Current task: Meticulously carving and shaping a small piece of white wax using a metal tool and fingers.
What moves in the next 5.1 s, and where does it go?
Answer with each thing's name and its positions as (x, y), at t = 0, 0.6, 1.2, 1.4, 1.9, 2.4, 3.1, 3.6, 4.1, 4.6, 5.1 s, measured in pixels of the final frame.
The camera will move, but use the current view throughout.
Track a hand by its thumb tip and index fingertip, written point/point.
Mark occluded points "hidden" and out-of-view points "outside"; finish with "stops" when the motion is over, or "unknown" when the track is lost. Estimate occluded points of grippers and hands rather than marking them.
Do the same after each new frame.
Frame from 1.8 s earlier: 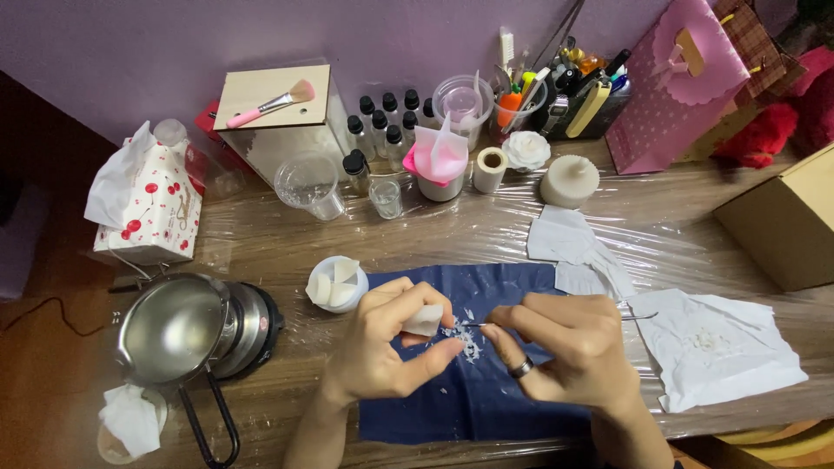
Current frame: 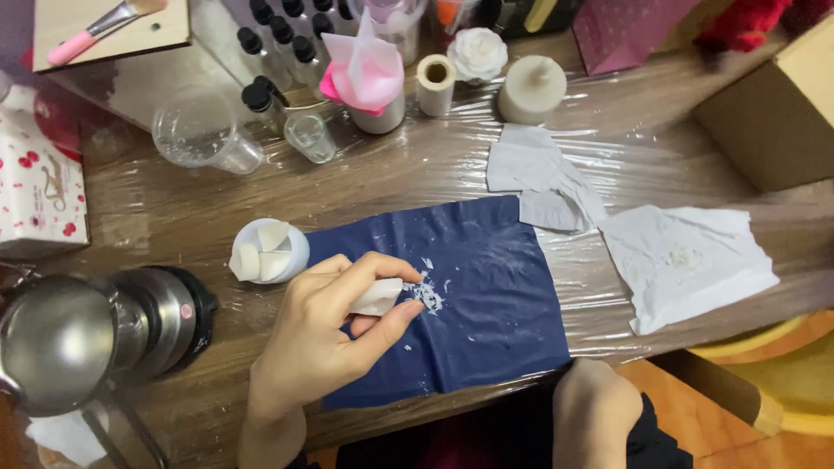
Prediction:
small white wax wedge: (378, 297) (360, 294) (370, 304) (367, 310) (334, 315) (369, 264) (334, 268) (368, 323) (378, 250) (391, 236) (363, 257)
thin metal carving tool: hidden hidden hidden hidden hidden hidden (556, 283) (470, 302) (483, 220) (477, 235) (479, 277)
left hand: (419, 307)/(417, 289) (381, 310)/(385, 270) (387, 320)/(394, 275) (384, 326)/(391, 279) (357, 318)/(375, 289) (378, 265)/(385, 240) (380, 285)/(357, 231) (396, 328)/(390, 291) (352, 299)/(356, 282) (333, 260)/(351, 258) (313, 301)/(344, 263)

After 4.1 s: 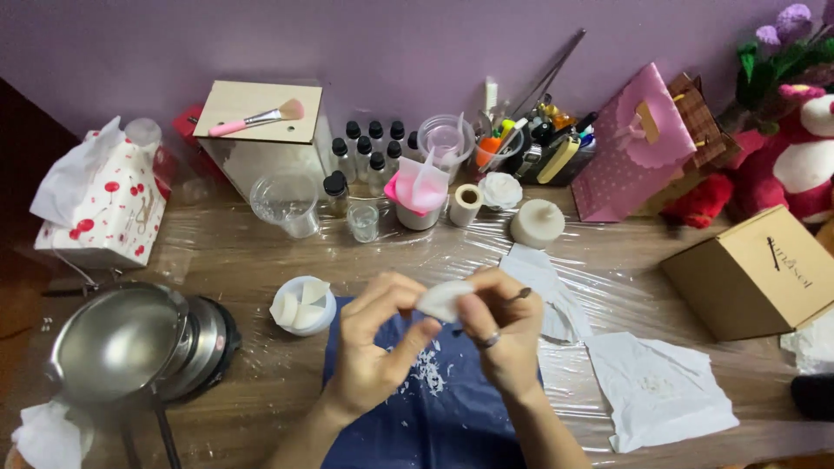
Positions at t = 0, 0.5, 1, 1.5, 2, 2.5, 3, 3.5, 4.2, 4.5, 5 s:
small white wax wedge: (444, 301) (449, 295) (434, 303) (393, 291) (433, 319) (446, 312) (432, 306) (423, 311) (447, 329) (422, 279) (371, 227)
thin metal carving tool: (519, 296) (513, 305) (512, 336) (500, 334) (487, 331) (514, 319) (505, 326) (537, 326) (546, 329) (545, 323) (534, 319)
left hand: (435, 324)/(427, 320) (419, 298)/(423, 303) (412, 319)/(423, 303) (372, 289)/(395, 294) (414, 299)/(444, 303) (451, 327)/(443, 329) (429, 319)/(424, 274) (418, 312)/(425, 284) (446, 340)/(462, 306) (437, 304)/(426, 259) (396, 242)/(358, 217)
right hand: (462, 298)/(461, 300) (453, 313)/(452, 307) (444, 319)/(444, 322) (483, 298)/(468, 294) (433, 349)/(441, 286) (459, 305)/(455, 308) (443, 327)/(445, 320) (496, 316)/(481, 317) (480, 320)/(465, 311) (478, 309)/(463, 295) (460, 323)/(466, 329)

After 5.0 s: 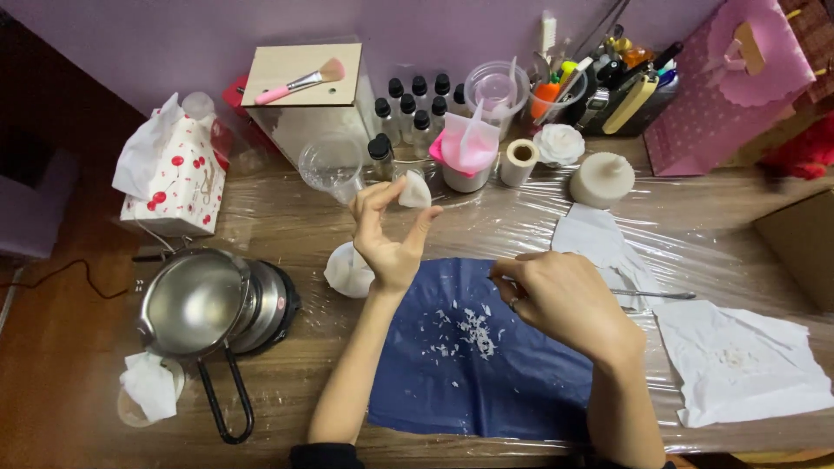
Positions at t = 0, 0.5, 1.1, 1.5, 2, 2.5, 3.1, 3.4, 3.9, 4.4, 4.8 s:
small white wax wedge: (414, 191) (415, 194) (464, 232) (478, 247) (483, 245) (484, 247) (481, 244) (469, 250) (462, 268) (474, 266) (478, 272)
thin metal carving tool: (593, 287) (579, 296) (569, 276) (561, 261) (549, 239) (547, 247) (540, 247) (522, 252) (538, 256) (556, 261) (560, 261)
left hand: (441, 206)/(401, 181) (440, 213)/(405, 184) (463, 254)/(443, 207) (475, 266)/(468, 242) (477, 265)/(472, 232) (465, 259)/(470, 244) (475, 262)/(470, 234) (477, 269)/(467, 231) (474, 295)/(457, 227) (476, 285)/(469, 255) (475, 292)/(476, 257)
right hand: (509, 289)/(516, 295) (507, 283)/(515, 293) (506, 227)/(478, 213) (481, 258)/(482, 220) (492, 244)/(497, 226) (501, 239)/(495, 229) (493, 245)/(491, 228) (489, 248)/(479, 238) (465, 274)/(472, 249) (488, 266)/(492, 244) (486, 269)/(501, 250)

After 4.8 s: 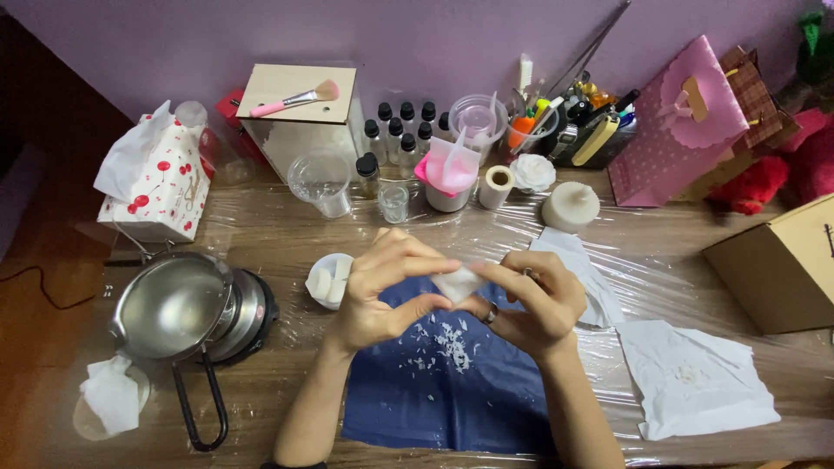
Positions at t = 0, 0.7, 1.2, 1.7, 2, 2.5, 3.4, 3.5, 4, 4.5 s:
small white wax wedge: (457, 283) (428, 276) (436, 286) (436, 293) (439, 296) (450, 300) (452, 289) (453, 288) (456, 297) (442, 279)
thin metal carving tool: (532, 275) (526, 293) (530, 310) (526, 324) (527, 325) (531, 326) (532, 326) (532, 325) (531, 329) (526, 319)
left hand: (454, 300)/(457, 268) (440, 306)/(434, 259) (448, 313)/(447, 267) (441, 319)/(443, 269) (440, 321)/(443, 275) (453, 314)/(456, 280) (458, 306)/(455, 267) (459, 305)/(454, 266) (455, 311)/(460, 275) (447, 301)/(450, 254)
right hand: (464, 281)/(479, 263) (497, 295)/(485, 256) (489, 306)/(469, 300) (467, 320)/(442, 305) (466, 318)/(443, 306) (467, 313)/(458, 324) (470, 308)/(469, 332) (470, 308)/(479, 340) (469, 310)/(483, 344) (469, 310)/(453, 312)

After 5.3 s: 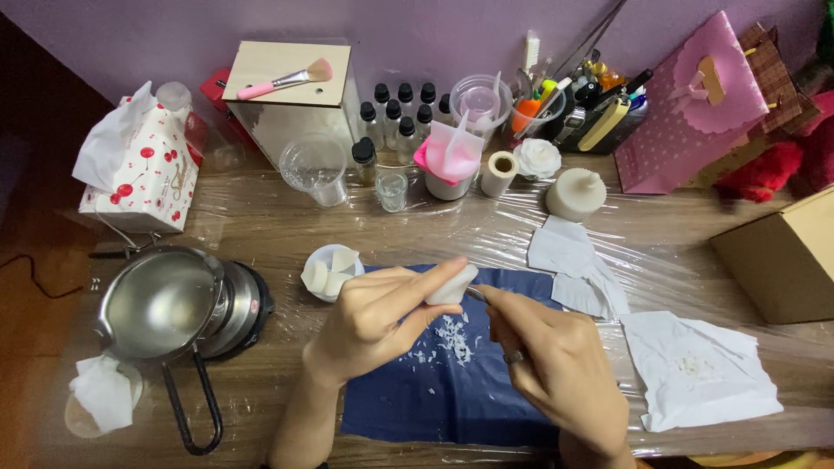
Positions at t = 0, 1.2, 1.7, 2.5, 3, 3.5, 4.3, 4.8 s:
small white wax wedge: (452, 285) (459, 300) (442, 296) (462, 292) (469, 295) (470, 296) (445, 294) (457, 296)
thin metal carving tool: (540, 334) (542, 339) (564, 325) (575, 331) (573, 342) (574, 347) (571, 331) (582, 336)
left hand: (459, 310)/(456, 258) (465, 321)/(470, 279) (449, 324)/(458, 274) (465, 317)/(464, 264) (474, 316)/(471, 270) (476, 320)/(474, 273) (447, 318)/(453, 262) (458, 319)/(462, 268)
right hand: (526, 345)/(480, 290) (521, 357)/(477, 315) (484, 325)/(509, 345) (510, 309)/(488, 295) (513, 321)/(492, 297) (503, 311)/(492, 302) (479, 338)/(486, 336) (485, 326)/(502, 338)

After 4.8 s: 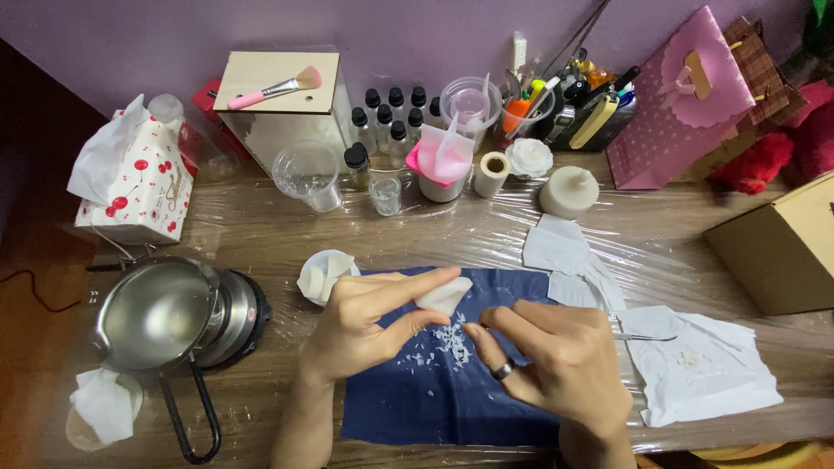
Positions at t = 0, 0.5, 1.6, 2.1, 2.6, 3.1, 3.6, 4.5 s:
small white wax wedge: (444, 296) (447, 301) (456, 319) (437, 309) (448, 304) (463, 307) (462, 299) (445, 293)
thin metal carving tool: (568, 332) (561, 341) (552, 349) (569, 326) (552, 343) (560, 363) (554, 354) (549, 315)
left hand: (447, 319)/(449, 268) (452, 326)/(450, 273) (462, 341)/(462, 296) (438, 339)/(445, 284) (450, 326)/(451, 280) (467, 328)/(460, 287) (470, 325)/(459, 281) (444, 314)/(448, 270)
right hand: (474, 325)/(491, 336) (495, 330)/(478, 311) (488, 329)/(482, 321) (479, 333)/(492, 341) (491, 334)/(479, 320) (510, 341)/(485, 320) (506, 331)/(482, 308) (489, 307)/(477, 300)

